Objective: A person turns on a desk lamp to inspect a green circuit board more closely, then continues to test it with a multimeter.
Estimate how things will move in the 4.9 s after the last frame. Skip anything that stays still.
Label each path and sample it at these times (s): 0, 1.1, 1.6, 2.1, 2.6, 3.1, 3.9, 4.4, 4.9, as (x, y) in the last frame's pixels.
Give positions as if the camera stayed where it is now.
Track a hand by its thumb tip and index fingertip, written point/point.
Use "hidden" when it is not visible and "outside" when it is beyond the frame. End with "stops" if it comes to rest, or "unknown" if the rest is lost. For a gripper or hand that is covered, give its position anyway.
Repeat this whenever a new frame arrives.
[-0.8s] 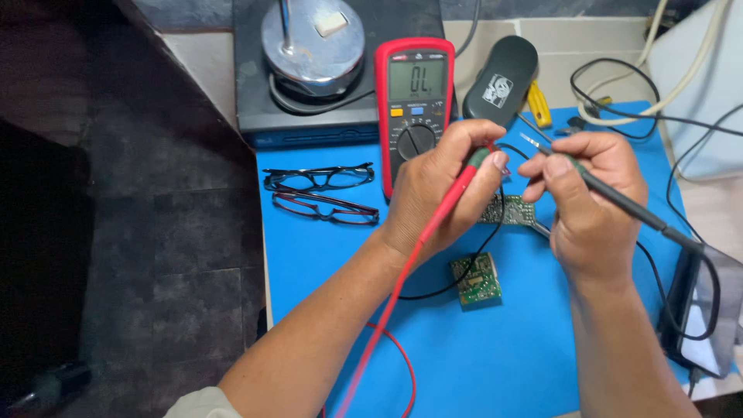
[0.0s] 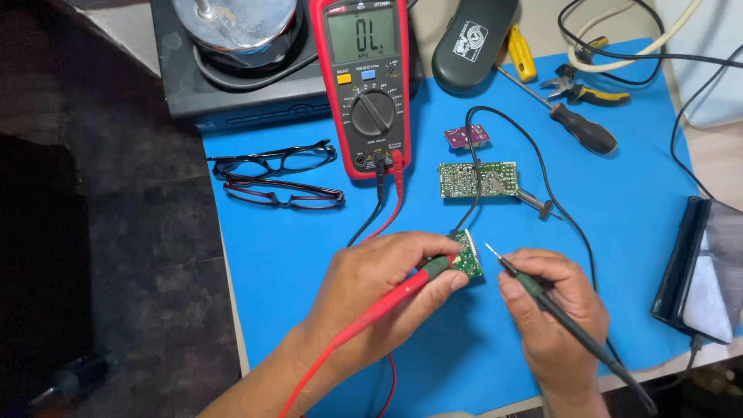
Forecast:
red multimeter probe: (392, 298) (398, 304) (398, 307) (386, 295) (388, 288) (393, 299) (390, 287) stops
black multimeter probe: (556, 312) (539, 310) (536, 309) (538, 314) (516, 303) (523, 306) stops
left hand: (463, 279)/(460, 251) (457, 279)/(448, 257) (442, 270)/(438, 252) (424, 263)/(423, 252) (434, 268)/(432, 249) (439, 270)/(439, 251) (427, 265)/(425, 251) (437, 272)/(433, 242) (439, 278)/(436, 251)
right hand: (507, 276)/(517, 260) (488, 276)/(495, 259) (486, 274)/(494, 257) (489, 278)/(499, 262) (467, 269)/(475, 255) stops

